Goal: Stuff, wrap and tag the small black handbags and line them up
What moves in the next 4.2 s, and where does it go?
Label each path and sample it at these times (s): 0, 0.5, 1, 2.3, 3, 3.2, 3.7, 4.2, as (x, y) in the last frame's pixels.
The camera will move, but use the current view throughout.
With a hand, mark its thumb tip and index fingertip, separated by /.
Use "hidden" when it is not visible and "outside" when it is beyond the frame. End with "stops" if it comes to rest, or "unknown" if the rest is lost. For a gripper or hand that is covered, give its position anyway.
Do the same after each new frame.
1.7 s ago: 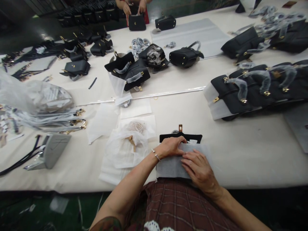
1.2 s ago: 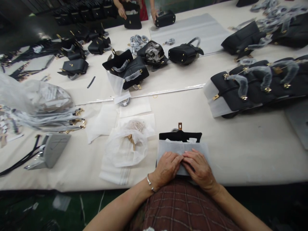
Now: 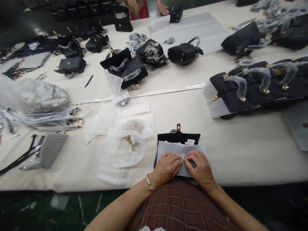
small black handbag with gold clasp: (179, 150) (178, 148) (177, 147) (181, 156) (181, 160) (182, 159) (182, 159) (174, 158)
white foam wrapping sheet: (181, 157) (180, 156) (183, 158) (181, 171) (183, 176) (183, 177) (182, 177) (171, 166)
left hand: (181, 167)/(184, 161) (179, 164)/(178, 163) (183, 172)/(184, 163) (180, 171)/(177, 164) (179, 183)/(181, 169) (178, 181)/(184, 170) (178, 181)/(183, 170) (176, 178)/(180, 170)
right hand: (187, 158)/(187, 161) (183, 159)/(181, 156) (192, 142)/(190, 139) (184, 163)/(179, 161) (187, 165)/(179, 165) (184, 162)/(181, 165) (184, 162)/(185, 167) (186, 156)/(188, 160)

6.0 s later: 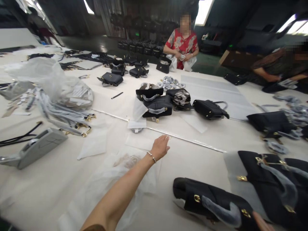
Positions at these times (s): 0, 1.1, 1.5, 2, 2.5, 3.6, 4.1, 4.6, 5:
small black handbag with gold clasp: hidden (217, 206) (217, 206) (217, 206) (217, 206) (216, 203) (220, 212) (220, 204) (223, 204)
brown hang tag with string: hidden (117, 206) outside outside outside hidden hidden hidden hidden
left hand: (170, 147)/(173, 137) (117, 204)/(118, 192) outside outside (156, 227)/(164, 206) (184, 213)/(185, 175) (186, 198)/(195, 186) (185, 191)/(196, 179) (192, 186)/(205, 178)

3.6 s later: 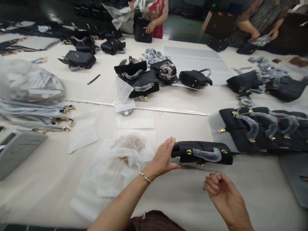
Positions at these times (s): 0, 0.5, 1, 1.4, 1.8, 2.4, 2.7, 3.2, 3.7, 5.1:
small black handbag with gold clasp: (201, 153) (204, 159) (204, 153) (206, 152) (206, 155) (204, 153) (204, 153) (204, 153) (204, 153) (197, 141)
white foam wrapping sheet: (195, 166) hidden hidden hidden hidden hidden hidden hidden hidden (196, 153)
brown hang tag with string: hidden hidden hidden hidden hidden (203, 182) (193, 161) (187, 154) (172, 146) (177, 124)
left hand: (178, 167)/(176, 140) (179, 157)/(185, 147) (177, 152)/(185, 141) (182, 146)/(192, 137) (202, 151)/(199, 153) (193, 151)/(190, 153) (187, 158)/(187, 160) (184, 169)/(186, 164) (168, 142)/(165, 147) (184, 135)/(177, 123)
right hand: (220, 172)/(220, 181) (227, 145)/(228, 146) (224, 169)/(223, 172) (202, 159)/(199, 155) (198, 157)/(195, 155) (198, 162)/(190, 167) (196, 161)/(195, 169) (191, 156)/(190, 165) (222, 164)/(224, 160) (213, 132)/(211, 127)

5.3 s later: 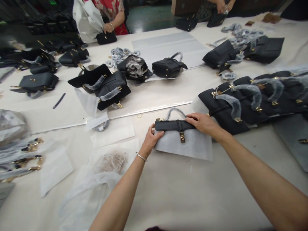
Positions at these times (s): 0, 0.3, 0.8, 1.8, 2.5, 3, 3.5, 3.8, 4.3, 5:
small black handbag with gold clasp: (181, 133) (181, 133) (183, 135) (183, 139) (185, 135) (185, 136) (186, 137) (184, 136) (180, 146) (179, 157)
white foam wrapping sheet: (184, 144) (184, 144) (187, 148) (187, 150) (184, 141) (183, 139) (183, 140) (185, 143) (179, 155) (175, 162)
brown hang tag with string: (158, 121) (158, 122) (158, 124) hidden (160, 121) (160, 121) (160, 121) (160, 121) (165, 120) (171, 124)
left hand: (164, 132)/(156, 123) (164, 130)/(156, 123) (168, 139)/(168, 138) (180, 145)/(177, 144) (179, 140)/(177, 142) (179, 139)/(177, 143) (177, 139)/(177, 143) (180, 142)/(178, 140) (170, 147)/(173, 150) (169, 154)/(170, 157)
right hand: (187, 118)/(185, 119) (186, 118)/(187, 123) (188, 122)/(195, 128) (190, 124)/(193, 130) (186, 140)/(185, 142) (183, 141)/(180, 138) (190, 137)/(188, 138) (185, 135)/(177, 127) (181, 147)/(178, 142) (177, 154)/(173, 151)

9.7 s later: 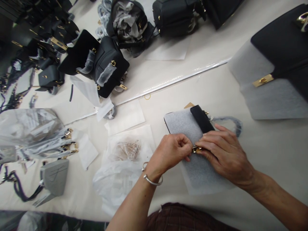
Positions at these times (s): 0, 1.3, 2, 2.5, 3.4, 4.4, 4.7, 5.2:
small black handbag with gold clasp: (202, 148) (202, 147) (202, 147) (202, 147) (202, 147) (178, 153) stops
white foam wrapping sheet: (196, 159) (195, 158) (196, 158) (197, 158) (197, 158) (170, 146) stops
brown hang tag with string: (190, 105) (190, 105) (190, 105) (190, 105) (191, 105) (192, 119) stops
left hand: (189, 148)/(192, 151) (190, 146)/(194, 144) (189, 146)/(190, 146) (190, 143)/(190, 147) (186, 145)/(188, 150) (170, 155)/(169, 156) stops
right hand: (200, 147)/(197, 145) (198, 147)/(196, 143) (199, 146)/(196, 143) (198, 146)/(195, 143) (198, 147)/(196, 143) (174, 156)/(174, 153) stops

